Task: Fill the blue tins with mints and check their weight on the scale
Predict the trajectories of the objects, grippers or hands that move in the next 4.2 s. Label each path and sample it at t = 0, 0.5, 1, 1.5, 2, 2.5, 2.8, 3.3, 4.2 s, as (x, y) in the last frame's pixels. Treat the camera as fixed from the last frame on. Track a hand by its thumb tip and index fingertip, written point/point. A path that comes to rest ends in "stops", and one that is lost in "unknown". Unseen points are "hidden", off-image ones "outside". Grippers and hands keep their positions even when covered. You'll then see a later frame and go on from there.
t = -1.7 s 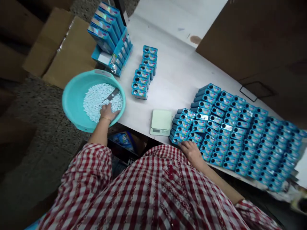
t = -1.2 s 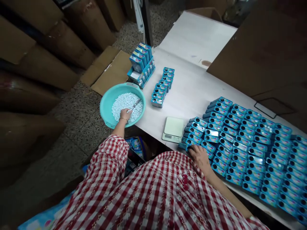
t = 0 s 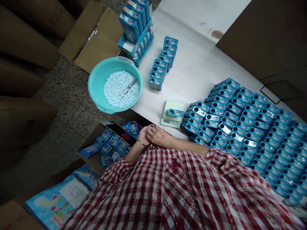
blue mint tin: (175, 114) (175, 114) (175, 114) (175, 114) (175, 114) (171, 110) (152, 90) stops
blue mint tin: hidden hidden hidden hidden hidden hidden hidden (194, 134) (170, 113)
handful of white mints: (148, 127) (151, 131) (158, 123) (151, 131) (149, 132) (147, 134) (144, 132) (149, 130) (149, 131)
left hand: (151, 127)/(152, 126) (155, 125)/(159, 123) (158, 118)/(161, 117) (151, 126)/(154, 124) unknown
right hand: (151, 137)/(149, 135) (155, 134)/(153, 134) (173, 114)/(169, 112) (184, 115)/(180, 114) (160, 140)/(159, 141) (174, 113)/(173, 106) (155, 94)/(153, 87) (189, 132)/(190, 130) (173, 116)/(171, 115)

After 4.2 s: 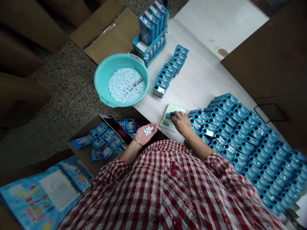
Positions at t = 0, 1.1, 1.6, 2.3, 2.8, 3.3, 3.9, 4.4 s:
handful of white mints: (148, 130) (143, 128) (156, 128) (159, 127) (151, 129) (151, 130) (147, 127) (148, 125)
left hand: (149, 126)/(152, 124) (143, 122)/(147, 119) (157, 122)/(161, 120) (161, 123)/(165, 122) (151, 124)/(156, 123) (151, 125)/(155, 123) (147, 122)/(151, 120) (147, 120)/(152, 117)
right hand: (173, 120)/(172, 118) (177, 123)/(179, 114) (162, 131)/(155, 127) (170, 125)/(169, 125) (176, 118)/(173, 116) (190, 123)/(188, 120) (180, 123)/(183, 113) (176, 122)/(178, 115)

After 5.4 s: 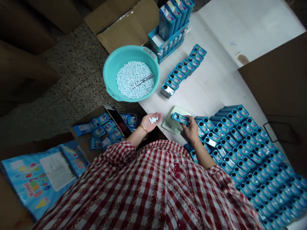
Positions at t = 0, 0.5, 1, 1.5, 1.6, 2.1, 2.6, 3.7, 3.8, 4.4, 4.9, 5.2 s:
blue mint tin: (180, 119) (181, 121) (181, 121) (176, 116) (166, 106) (166, 96) stops
blue mint tin: hidden hidden hidden hidden hidden hidden (195, 137) (182, 118) (182, 118) (182, 116) (188, 111) (187, 116)
handful of white mints: (153, 119) (150, 124) (147, 121) (144, 122) (143, 120) (152, 115) (155, 108) (148, 115) (147, 113) (145, 95) (168, 112) (163, 112)
left hand: (154, 114)/(158, 113) (150, 118)/(153, 116) (146, 116)/(150, 114) (143, 115)/(147, 114) (142, 115)/(146, 113) (152, 109)/(155, 108) (157, 104)/(159, 103) (147, 110)/(151, 107) (145, 106)/(149, 104) (142, 89)/(147, 87) (170, 105)/(176, 105) (163, 107)/(168, 106)
right hand: (181, 123)/(183, 117) (202, 125)/(206, 118) (190, 125)/(195, 117) (176, 120)/(177, 112) (169, 111)/(170, 103) (194, 128)/(193, 125) (193, 138)/(190, 137) (192, 125)/(195, 117) (189, 125)/(193, 116) (183, 120)/(185, 114) (181, 120)/(174, 113) (186, 119)/(188, 113)

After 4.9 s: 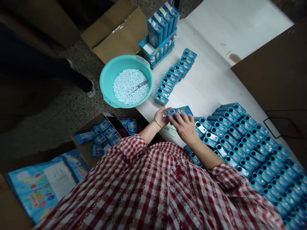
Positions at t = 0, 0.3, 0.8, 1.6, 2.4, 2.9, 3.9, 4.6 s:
blue mint tin: (179, 113) (180, 118) (177, 120) stops
handful of white mints: (164, 115) (159, 116) (149, 122) (153, 125) (165, 127) (159, 125) (151, 129) hidden
left hand: (166, 108)/(171, 108) (159, 110)/(163, 109) (149, 117)/(153, 116) (153, 120)/(158, 118) (168, 121)/(173, 118) (159, 120)/(163, 118) (151, 124)/(155, 122) (163, 134)/(170, 134)
right hand: (175, 123)/(168, 116) (181, 121)/(183, 115) (187, 126)/(193, 116) (183, 128)/(181, 123) (169, 129)/(166, 127) (178, 120)/(175, 119) (182, 125)/(176, 122) (163, 145)/(158, 144)

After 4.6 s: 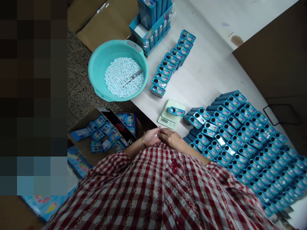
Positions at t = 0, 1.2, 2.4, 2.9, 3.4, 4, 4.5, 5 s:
blue mint tin: (176, 112) (176, 112) (157, 97) stops
blue mint tin: hidden hidden (194, 132) (193, 125) (173, 110) (175, 112) stops
handful of white mints: hidden hidden hidden (121, 82) (129, 94) (123, 107) (113, 91) hidden
left hand: (161, 127)/(169, 126) (134, 106)/(137, 106) (135, 94)/(132, 89) (119, 77)/(120, 79) (128, 88)/(128, 88) (120, 99)/(121, 99) (107, 83)/(109, 77) (103, 82)/(114, 83)
right hand: (161, 138)/(156, 137) (180, 123)/(180, 114) (191, 130)/(191, 126) (194, 127)/(191, 126) (174, 114)/(171, 113) (195, 117)/(195, 112) (183, 119)/(188, 111) (177, 117)/(182, 109)

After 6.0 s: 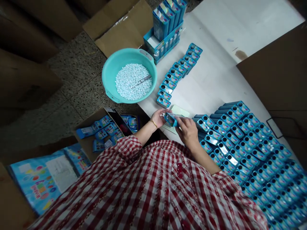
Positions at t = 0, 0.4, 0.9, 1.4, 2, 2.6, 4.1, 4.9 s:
blue mint tin: (172, 119) (182, 118) (181, 119) (181, 119) (168, 115) (161, 108) stops
blue mint tin: hidden hidden hidden hidden (198, 123) (200, 123) (183, 118) (180, 117)
right hand: (177, 126)/(175, 117) (183, 122)/(186, 117) (199, 127)/(200, 120) (193, 126)/(193, 121) (171, 119)/(171, 112) (199, 128)/(200, 123) (185, 124)/(181, 124) (198, 122)/(195, 120)

